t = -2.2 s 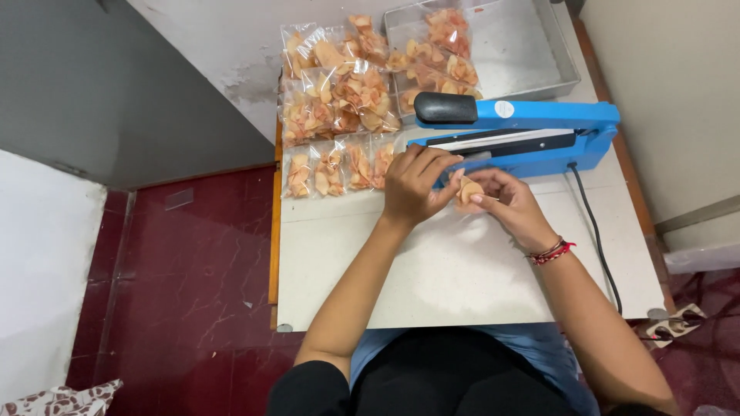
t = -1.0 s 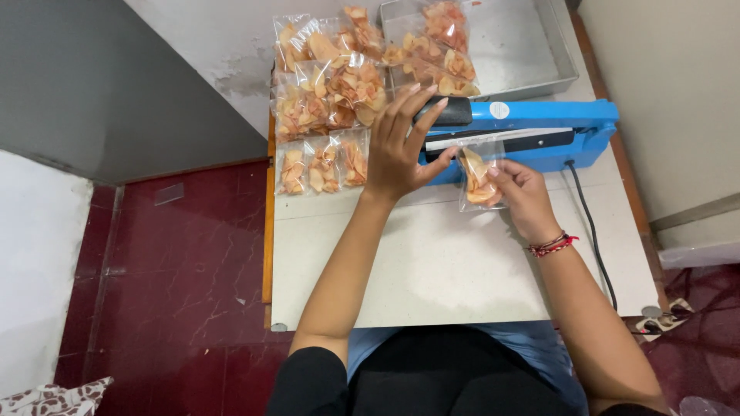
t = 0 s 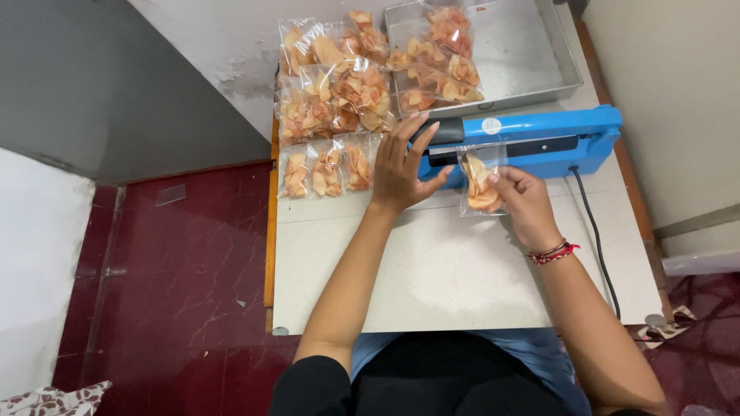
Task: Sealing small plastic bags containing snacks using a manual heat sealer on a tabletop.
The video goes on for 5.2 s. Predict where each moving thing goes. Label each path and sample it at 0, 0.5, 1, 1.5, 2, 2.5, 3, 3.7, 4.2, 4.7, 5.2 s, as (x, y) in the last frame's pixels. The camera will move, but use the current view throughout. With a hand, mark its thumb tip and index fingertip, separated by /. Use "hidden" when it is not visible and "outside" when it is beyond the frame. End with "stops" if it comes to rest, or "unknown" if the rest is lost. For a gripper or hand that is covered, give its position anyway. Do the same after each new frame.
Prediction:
left hand: (453, 165)/(439, 124) (456, 166)/(441, 125) (453, 167)/(438, 129) (453, 165)/(438, 132) (454, 162)/(436, 132) (454, 162)/(437, 132) (454, 163)/(437, 132) (453, 163)/(437, 131) (450, 158)/(440, 125) (450, 148)/(447, 111) (465, 139)/(437, 102)

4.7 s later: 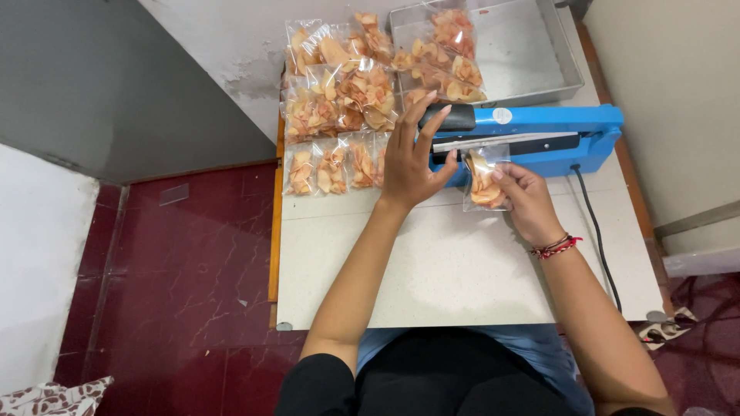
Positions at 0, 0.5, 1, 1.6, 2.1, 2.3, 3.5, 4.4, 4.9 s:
small clear bag of chips: (486, 179) (486, 181) (483, 180) (467, 192) (466, 193) (466, 193) (464, 193) (467, 188) (470, 184)
left hand: (454, 145)/(451, 109) (468, 136)/(442, 98) (452, 175)/(441, 150) (461, 172)/(460, 165) (459, 170)/(458, 165) (459, 169)/(458, 168) (467, 174)/(465, 160) (457, 170)/(465, 162) (475, 176)/(469, 169)
right hand: (493, 171)/(486, 169) (496, 173)/(486, 175) (492, 175)/(487, 168) (467, 196)/(467, 178) (464, 196)/(463, 177) (463, 196)/(462, 177) (465, 198)/(463, 180) (468, 193)/(466, 173) (472, 193)/(480, 177)

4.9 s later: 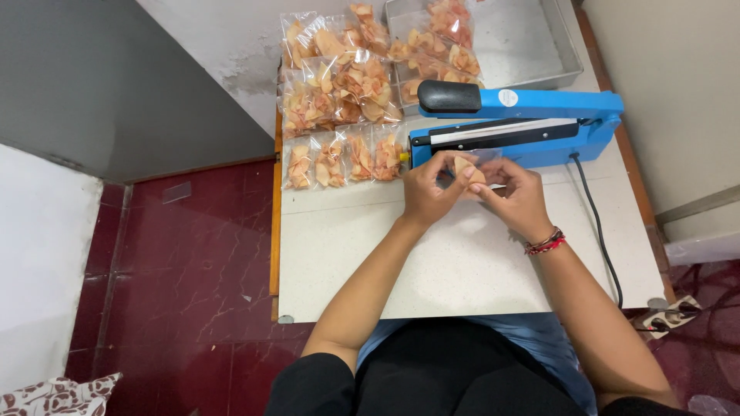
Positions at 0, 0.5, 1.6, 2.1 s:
small clear bag of chips: (469, 174) (477, 198) (471, 205) (471, 213)
left hand: (474, 166)/(468, 159) (489, 192)/(487, 176) (487, 198)/(483, 185) (492, 205)/(485, 196)
right hand: (472, 184)/(480, 167) (502, 164)/(507, 190) (497, 162)/(510, 193) (494, 173)/(505, 198)

